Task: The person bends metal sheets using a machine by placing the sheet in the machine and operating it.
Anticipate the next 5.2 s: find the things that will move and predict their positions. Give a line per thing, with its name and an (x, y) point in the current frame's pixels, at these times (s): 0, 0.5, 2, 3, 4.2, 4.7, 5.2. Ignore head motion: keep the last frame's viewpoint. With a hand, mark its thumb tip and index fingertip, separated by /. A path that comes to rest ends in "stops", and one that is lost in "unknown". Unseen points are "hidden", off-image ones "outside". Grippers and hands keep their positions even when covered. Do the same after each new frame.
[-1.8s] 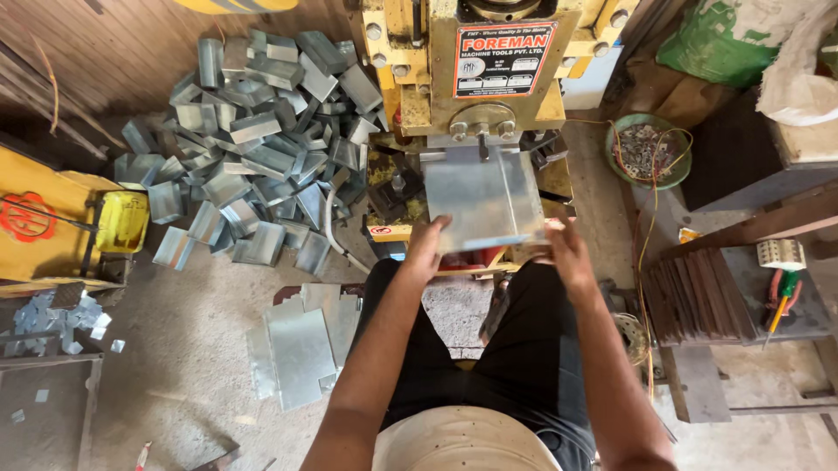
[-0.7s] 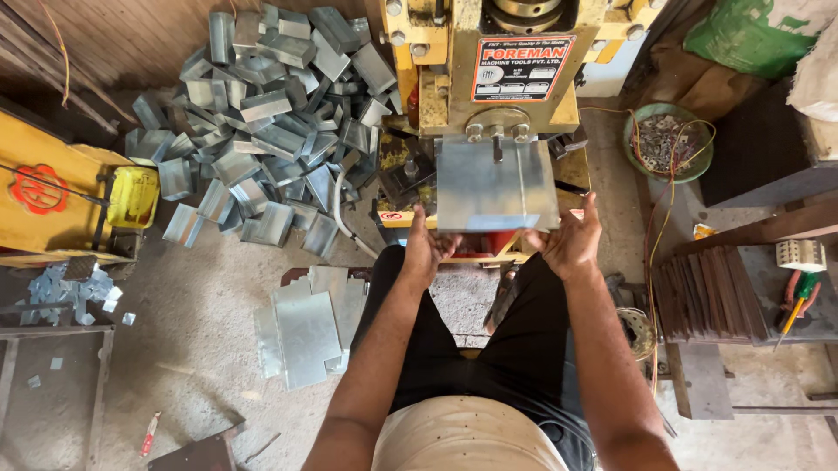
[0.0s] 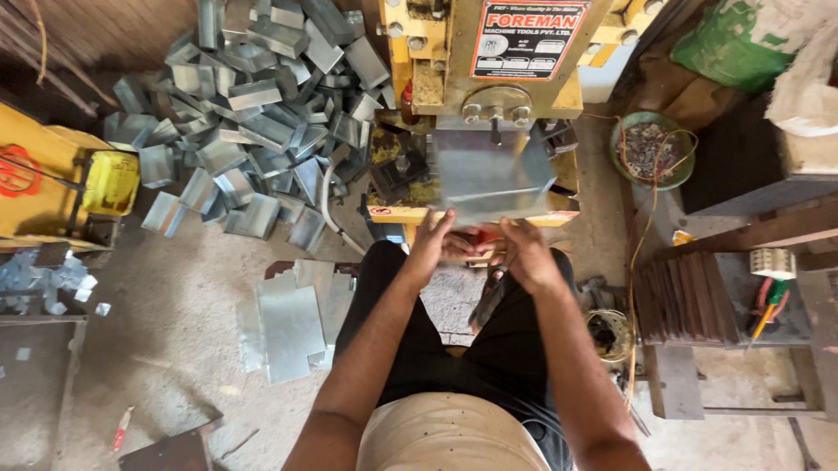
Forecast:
notched galvanized metal sheet: (492, 177) (486, 178) (482, 204) (477, 172) (368, 265) (262, 211) hidden
left hand: (447, 214)/(451, 211) (450, 221)/(437, 209) (404, 198)/(441, 198) (450, 198)/(428, 184) (348, 289)/(325, 276) (257, 234)/(290, 225) (277, 299)/(234, 298)
right hand: (506, 223)/(499, 220) (500, 223)/(491, 228) (524, 205)/(530, 188) (494, 198)/(523, 169) (404, 262)/(412, 236) (410, 282)/(405, 278) (413, 282)/(409, 282)

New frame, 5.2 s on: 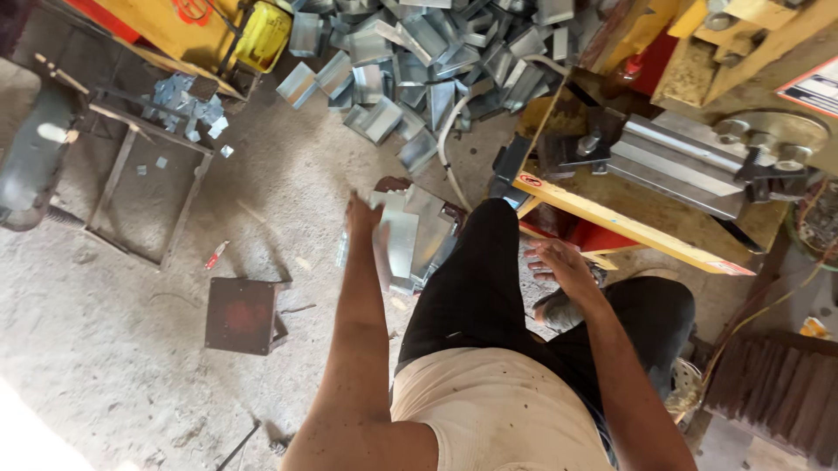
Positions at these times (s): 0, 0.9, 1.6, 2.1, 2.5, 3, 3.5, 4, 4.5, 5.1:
notched galvanized metal sheet: (390, 239) (420, 195) (648, 222) (650, 202) (653, 199) (683, 187) (694, 206) (656, 197) (660, 190) (696, 175)
left hand: (388, 200)/(350, 182) (410, 210)/(403, 197) (604, 209)/(598, 182) (590, 197)/(583, 191) (586, 195)/(586, 195) (555, 162)/(579, 174) (611, 227)/(628, 209) (596, 201)/(587, 197) (595, 196)/(597, 196) (566, 161)/(589, 179)
right hand: (541, 249)/(532, 245) (549, 256)/(541, 247) (690, 265)/(707, 242) (694, 251)/(720, 228) (716, 243)/(717, 223) (782, 244)/(726, 218) (661, 281)/(652, 268) (732, 258)/(706, 243) (762, 249)/(708, 230) (792, 248)/(714, 226)

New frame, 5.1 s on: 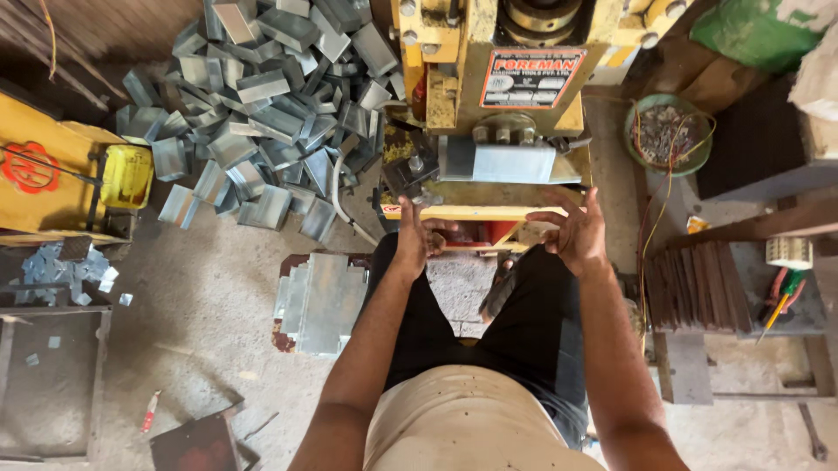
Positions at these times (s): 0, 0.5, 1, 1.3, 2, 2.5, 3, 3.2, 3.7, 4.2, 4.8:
notched galvanized metal sheet: (508, 164) (513, 183) (490, 174) (491, 173) (508, 226) (491, 171) (491, 160) (493, 160) (500, 177) (428, 252) (261, 166)
left hand: (401, 200)/(436, 202) (461, 215)/(467, 211) (453, 215)/(436, 197) (474, 245)/(474, 237) (476, 227)/(487, 245) (464, 213)/(426, 186) (455, 193)/(434, 175) (457, 187)/(433, 183) (453, 214)/(438, 189) (395, 269)/(377, 257) (268, 225)/(289, 214)
right hand: (596, 188)/(546, 194) (552, 206)/(539, 203) (504, 215)/(491, 222) (504, 216)/(492, 220) (572, 209)/(533, 202) (512, 210)/(545, 165) (519, 191)/(543, 165) (519, 189)/(541, 168) (552, 190)/(538, 177) (466, 261)/(477, 235) (456, 263)/(448, 256)

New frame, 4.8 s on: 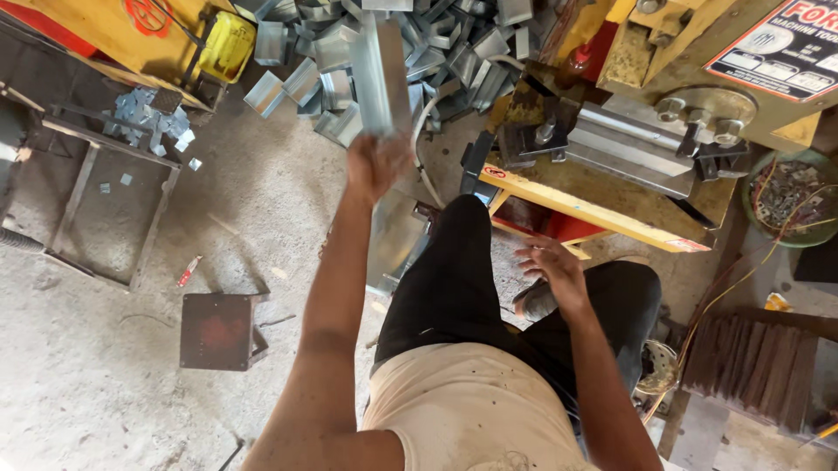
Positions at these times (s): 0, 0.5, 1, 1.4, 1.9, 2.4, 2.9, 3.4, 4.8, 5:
notched galvanized metal sheet: (382, 79) hidden hidden hidden hidden hidden hidden hidden hidden (487, 65)
notched galvanized metal sheet: (395, 242) (395, 242) (386, 235) (372, 237) (354, 243) (357, 244) (361, 244) (362, 243) (441, 193) (551, 209)
left hand: (366, 140)/(388, 137) (381, 212)/(356, 196) (364, 245)/(333, 229) (366, 244)/(326, 232) (355, 259)/(313, 239) (345, 269)/(302, 277) (373, 295)/(335, 269) (361, 296)/(344, 263) (399, 269)/(415, 242) (446, 289)/(487, 256)
right hand: (535, 250)/(527, 241) (545, 252)/(537, 245) (542, 244)/(531, 236) (553, 254)/(544, 247) (545, 251)/(536, 246) (563, 254)/(554, 250) (561, 251)/(552, 246) (574, 260)/(565, 256) (533, 259)/(525, 242) (532, 278)/(532, 238)

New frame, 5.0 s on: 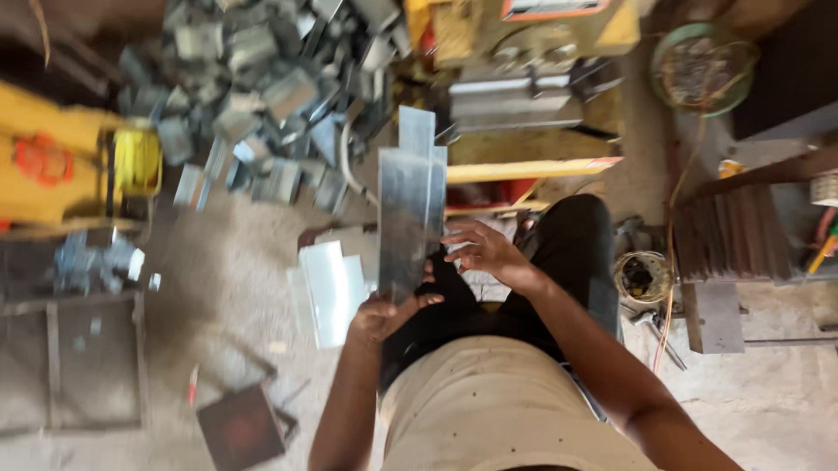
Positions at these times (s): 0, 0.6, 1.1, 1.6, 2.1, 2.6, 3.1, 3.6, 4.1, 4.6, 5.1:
notched galvanized metal sheet: (411, 209) (500, 195) (511, 182) (509, 162) (511, 158) (523, 135) (527, 145) (503, 164) (507, 167) (510, 143) (524, 122)
left hand: (389, 311)/(416, 262) (436, 238)/(439, 224) (457, 213)/(454, 216) (453, 193)/(448, 185) (436, 177)/(461, 187) (422, 168)/(459, 168) (451, 175)/(484, 170) (493, 195)/(476, 184) (463, 199)/(451, 195) (446, 171)/(457, 175) (415, 168)/(443, 172)
right hand: (467, 262)/(455, 226) (551, 217)/(542, 211) (562, 200)/(562, 183) (563, 178)/(573, 146) (590, 155)/(572, 146) (609, 134)/(567, 140) (586, 153)/(579, 146) (591, 207)/(578, 203) (570, 201)/(564, 191) (600, 157)/(555, 164) (609, 143)/(556, 156)

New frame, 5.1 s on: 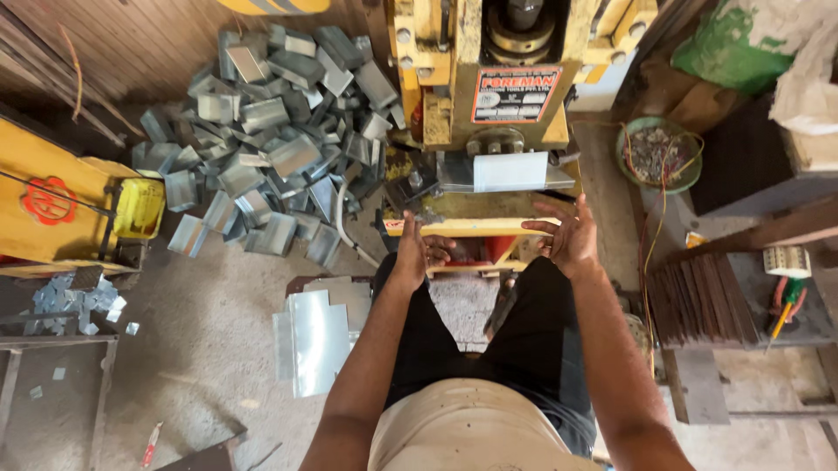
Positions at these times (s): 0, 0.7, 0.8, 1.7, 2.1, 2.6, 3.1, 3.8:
notched galvanized metal sheet: (505, 173) (483, 192) (490, 190) (490, 175) (489, 177) (499, 208) (488, 178) (488, 174)
left hand: (406, 209)/(433, 215) (459, 227)/(449, 215) (461, 223)/(456, 213) (490, 200)/(501, 210) (491, 197)/(508, 217) (418, 211)/(452, 218) (455, 204)/(435, 185) (459, 203)/(427, 190)
right hand: (581, 193)/(535, 204) (506, 234)/(492, 239) (504, 227)/(492, 235) (539, 229)/(513, 233) (558, 234)/(523, 237) (524, 217)/(543, 194) (506, 205)/(534, 176) (502, 201)/(537, 175)

